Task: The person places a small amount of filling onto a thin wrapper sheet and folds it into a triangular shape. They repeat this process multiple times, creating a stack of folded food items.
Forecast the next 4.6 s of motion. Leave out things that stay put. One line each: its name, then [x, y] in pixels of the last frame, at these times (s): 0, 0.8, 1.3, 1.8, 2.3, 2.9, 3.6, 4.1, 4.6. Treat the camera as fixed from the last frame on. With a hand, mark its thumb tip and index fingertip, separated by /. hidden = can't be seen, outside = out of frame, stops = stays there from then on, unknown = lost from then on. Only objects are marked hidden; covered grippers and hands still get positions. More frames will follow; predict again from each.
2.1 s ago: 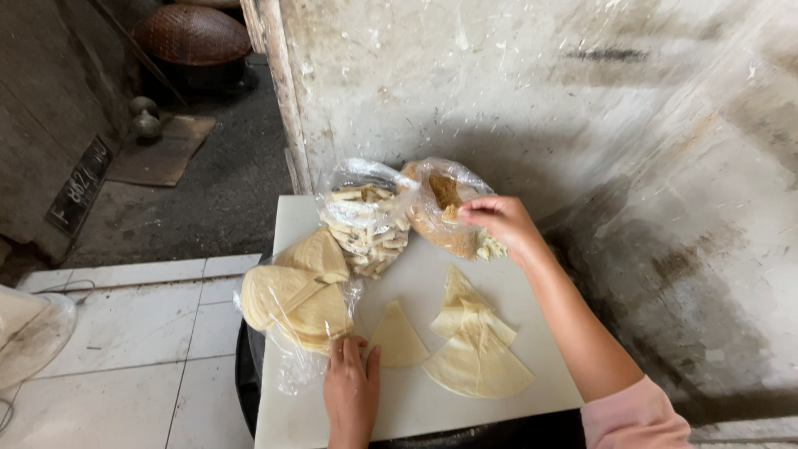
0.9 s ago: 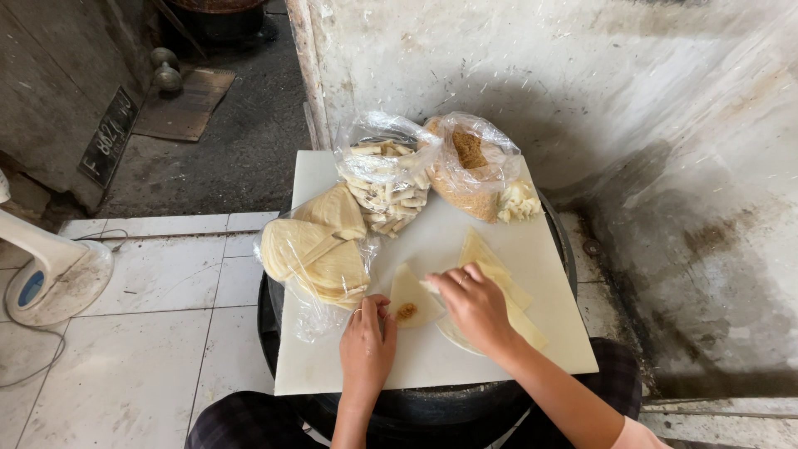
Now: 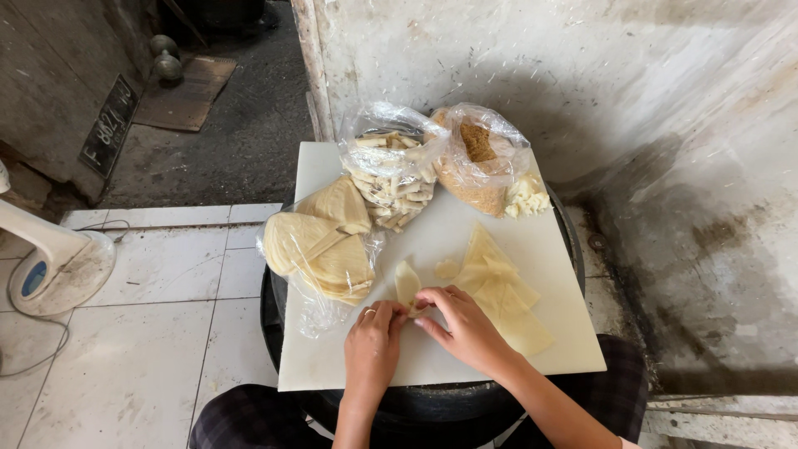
thin triangular wrapper sheet: [408, 291] [405, 287] [405, 290] [404, 307] [400, 300] [417, 233] hidden hidden hidden
left hand: [403, 315]/[399, 313] [401, 305]/[395, 306] [400, 308]/[396, 308] [401, 323]/[394, 325] [388, 312]/[369, 308] [389, 314]/[375, 313] [396, 317]/[389, 317] [394, 322]/[387, 322] [402, 329]/[391, 317]
right hand: [420, 321]/[420, 299] [428, 309]/[417, 302] [418, 312]/[418, 304] [420, 324]/[418, 319] [428, 310]/[412, 278] [434, 241]/[437, 227] [544, 158]/[548, 146] [556, 197]/[565, 189] [548, 195]/[556, 188]

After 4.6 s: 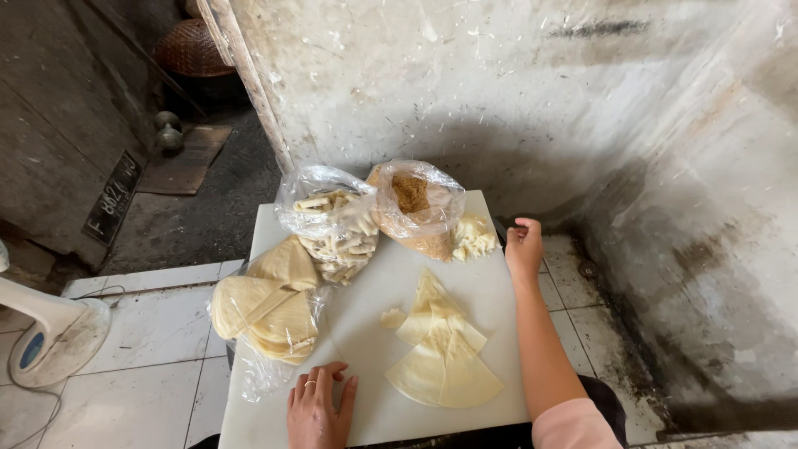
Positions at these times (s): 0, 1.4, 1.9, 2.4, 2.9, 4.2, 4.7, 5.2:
thin triangular wrapper sheet: hidden [400, 373] [367, 361] [380, 295] [371, 284] [326, 287] [334, 316] [380, 374]
thin triangular wrapper sheet: hidden hidden [409, 367] [391, 321] [383, 306] [376, 310] [378, 321] [380, 317]
left hand: [352, 380]/[341, 368] [374, 360]/[360, 355] [340, 329]/[331, 326] [352, 262]/[347, 260] [331, 255]/[325, 250] [280, 272]/[277, 273] [296, 301]/[292, 299] [350, 353]/[337, 344]
right hand: [511, 229]/[519, 222] [508, 216]/[506, 214] [506, 215]/[504, 212] [507, 213]/[506, 210] [511, 202]/[511, 198] [379, 296]/[374, 279] [390, 310]/[389, 291] [398, 279]/[401, 269]

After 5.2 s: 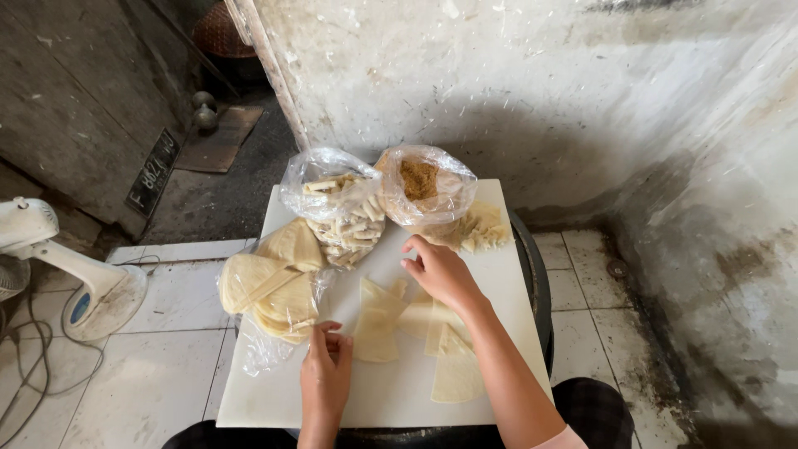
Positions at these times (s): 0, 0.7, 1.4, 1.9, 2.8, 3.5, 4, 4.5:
small pale scooping scrap: [398, 288] [399, 267] [438, 212] [442, 185] [435, 173] [410, 259] [377, 352] [365, 362]
left hand: [349, 334]/[336, 324] [351, 363]/[343, 345] [359, 365]/[350, 353] [364, 362]/[356, 354] [368, 359]/[362, 354] [353, 361]/[343, 348] [346, 368]/[339, 348] [346, 369]/[337, 349]
right hand: [403, 263]/[408, 252] [407, 263]/[411, 261] [457, 211]/[460, 207] [459, 184]/[460, 180] [447, 168]/[445, 166] [429, 254]/[425, 252] [386, 345]/[386, 340] [376, 362]/[366, 353]

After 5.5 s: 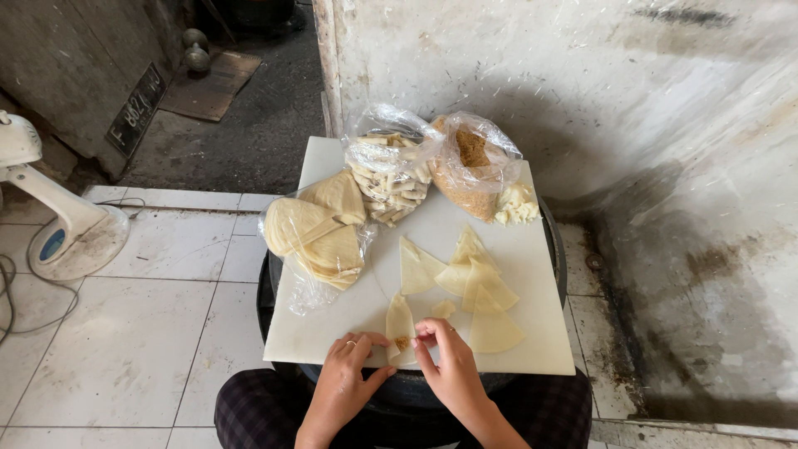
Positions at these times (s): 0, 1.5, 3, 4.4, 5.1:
thin triangular wrapper sheet: [400, 332] [396, 320] [390, 305] hidden hidden
small pale scooping scrap: [443, 309] [443, 309] hidden [445, 313] [479, 192]
left hand: [394, 372]/[384, 344] [390, 334]/[381, 334] [369, 328]/[356, 312] [406, 287]/[391, 283] [386, 293]/[380, 291]
right hand: [414, 340]/[420, 326] [406, 335]/[407, 333] [416, 308]/[398, 275] [445, 302]/[442, 292] [489, 191]/[480, 184]

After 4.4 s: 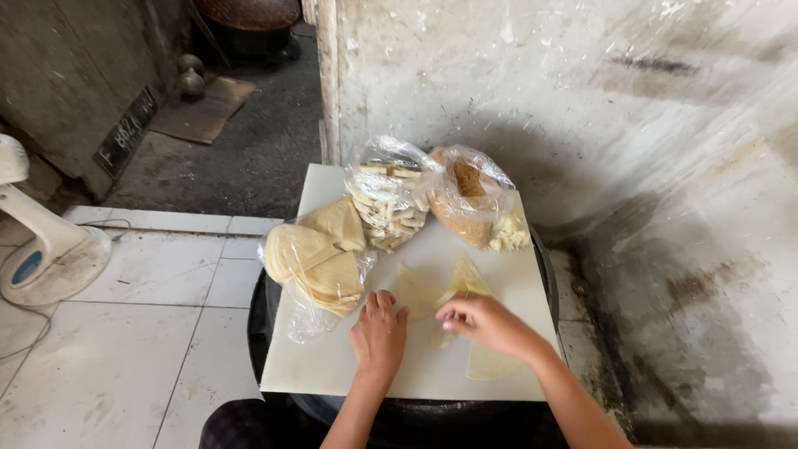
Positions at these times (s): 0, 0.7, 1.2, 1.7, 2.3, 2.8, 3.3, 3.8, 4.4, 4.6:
thin triangular wrapper sheet: [416, 293] [416, 293] [416, 293] [416, 293] [416, 293] [416, 293] [416, 293] [416, 293] [380, 322] [382, 323]
small pale scooping scrap: [445, 335] [476, 217] [461, 166] [458, 174] [469, 190] [414, 301] [408, 309] [422, 296] [433, 288] [433, 288]
left hand: [405, 309]/[391, 305] [386, 316]/[380, 314] [392, 316]/[385, 313] [391, 316]/[385, 313] [393, 323]/[381, 306] [385, 328]/[375, 306] [385, 326]/[378, 306] [382, 329]/[376, 307] [388, 335]/[384, 312] [391, 331]/[390, 319]
right hand: [445, 324]/[441, 315] [486, 217]/[478, 210] [469, 161]/[465, 155] [463, 172]/[459, 165] [482, 191]/[477, 185] [423, 295]/[417, 292] [412, 304]/[407, 298] [427, 299]/[419, 290] [418, 320]/[424, 309] [415, 317]/[413, 298]

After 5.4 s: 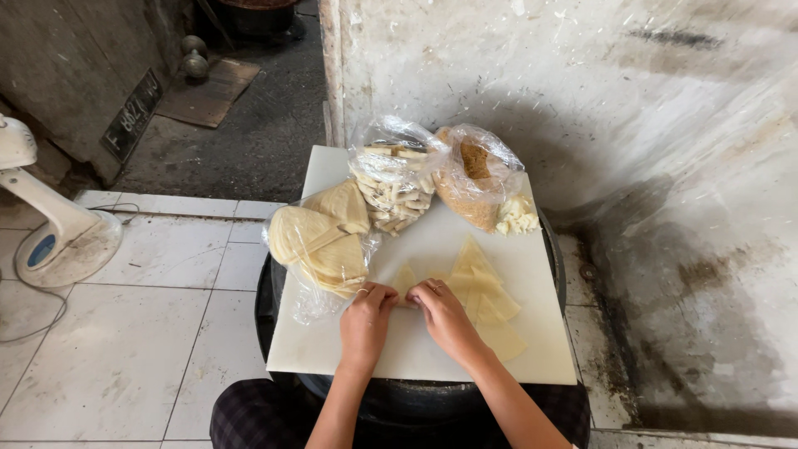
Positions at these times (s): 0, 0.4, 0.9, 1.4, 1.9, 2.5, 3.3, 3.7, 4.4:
thin triangular wrapper sheet: [405, 283] [406, 285] [405, 287] [405, 291] [403, 291] [407, 298] [404, 302] [401, 291] [406, 294]

